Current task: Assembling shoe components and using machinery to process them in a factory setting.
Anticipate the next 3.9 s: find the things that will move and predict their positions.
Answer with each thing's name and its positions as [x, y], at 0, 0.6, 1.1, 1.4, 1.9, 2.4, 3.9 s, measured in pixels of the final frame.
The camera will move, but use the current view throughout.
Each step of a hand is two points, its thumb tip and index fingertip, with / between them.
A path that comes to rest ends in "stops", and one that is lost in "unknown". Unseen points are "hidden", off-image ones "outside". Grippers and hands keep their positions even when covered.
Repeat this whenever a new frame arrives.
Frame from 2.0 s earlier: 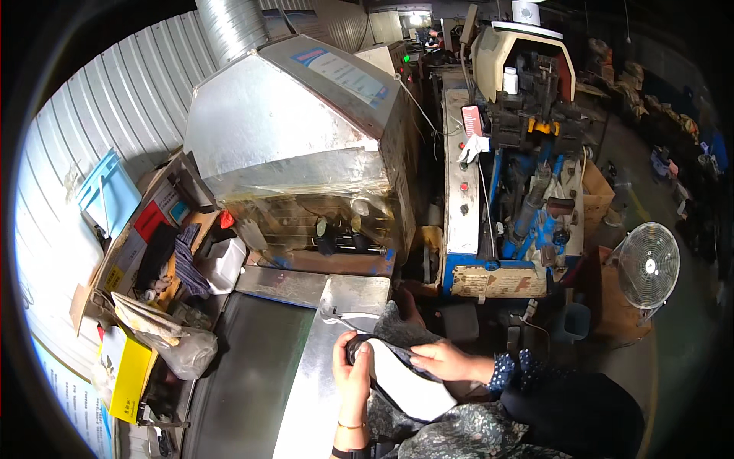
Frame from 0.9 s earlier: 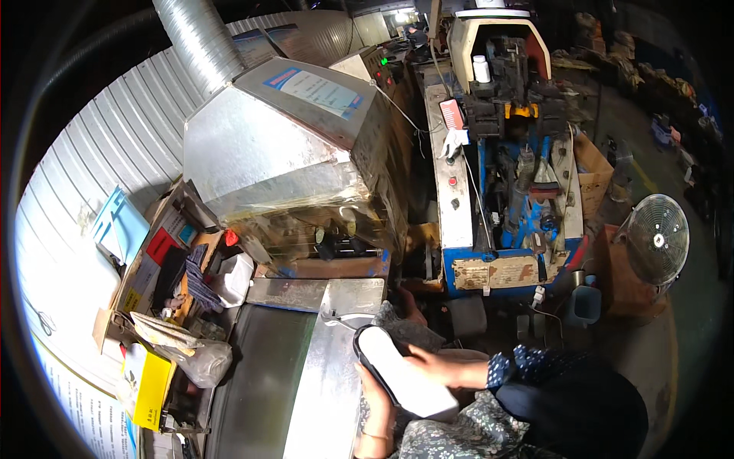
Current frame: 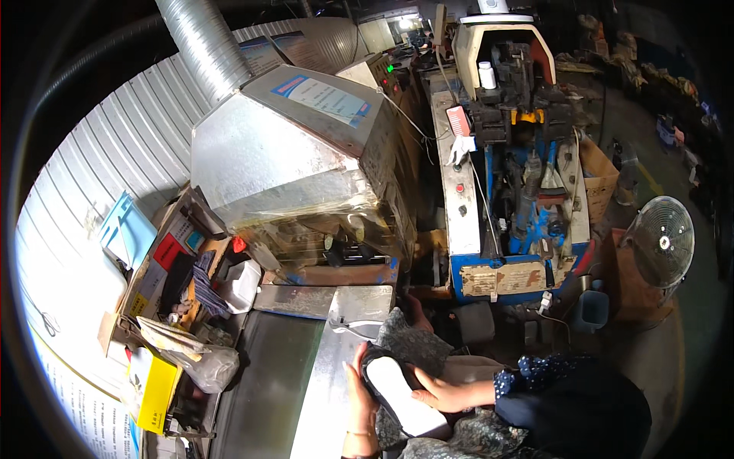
black shoe with white insole: [400, 395] [411, 393] [407, 392] [408, 393] [413, 398] [411, 393] [312, 261]
left hand: [346, 364]/[362, 347] [384, 357]/[382, 342] [383, 357]/[379, 343] [381, 357]/[380, 343] [387, 361]/[381, 345] [352, 359]/[373, 345] [361, 364]/[346, 356]
right hand: [413, 383]/[410, 356] [385, 351]/[374, 349] [389, 351]/[373, 347] [392, 354]/[375, 346] [405, 368]/[386, 346] [411, 368]/[393, 343] [327, 285]/[324, 280]

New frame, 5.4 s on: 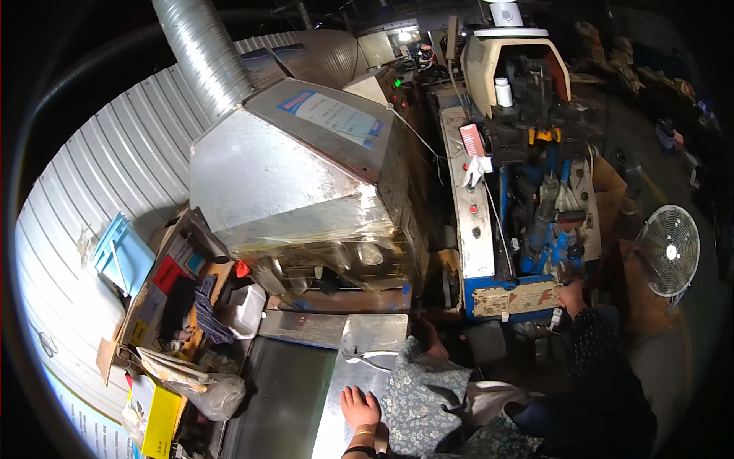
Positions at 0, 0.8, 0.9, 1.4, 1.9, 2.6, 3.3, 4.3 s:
left hand: [370, 396]/[355, 388] [368, 396]/[354, 389] [368, 396]/[354, 389] [368, 396]/[353, 389] [309, 416]/[302, 413] [321, 424]/[309, 422] [325, 430]/[305, 427] [330, 425]/[292, 424]

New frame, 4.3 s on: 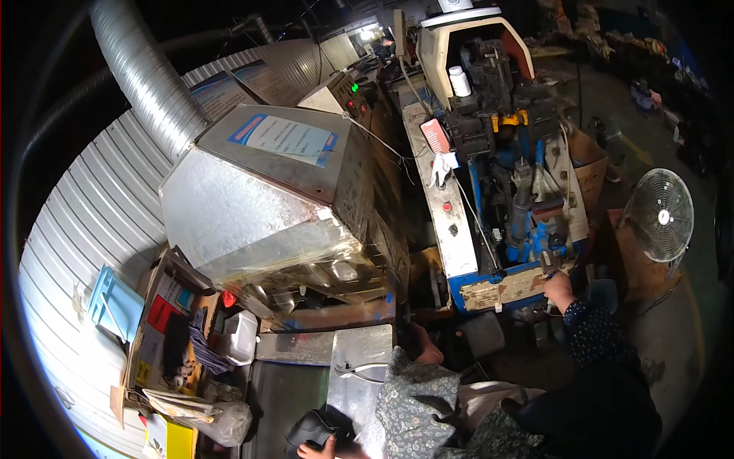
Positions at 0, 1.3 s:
left hand: [333, 440]/[299, 442] [311, 450]/[298, 446]

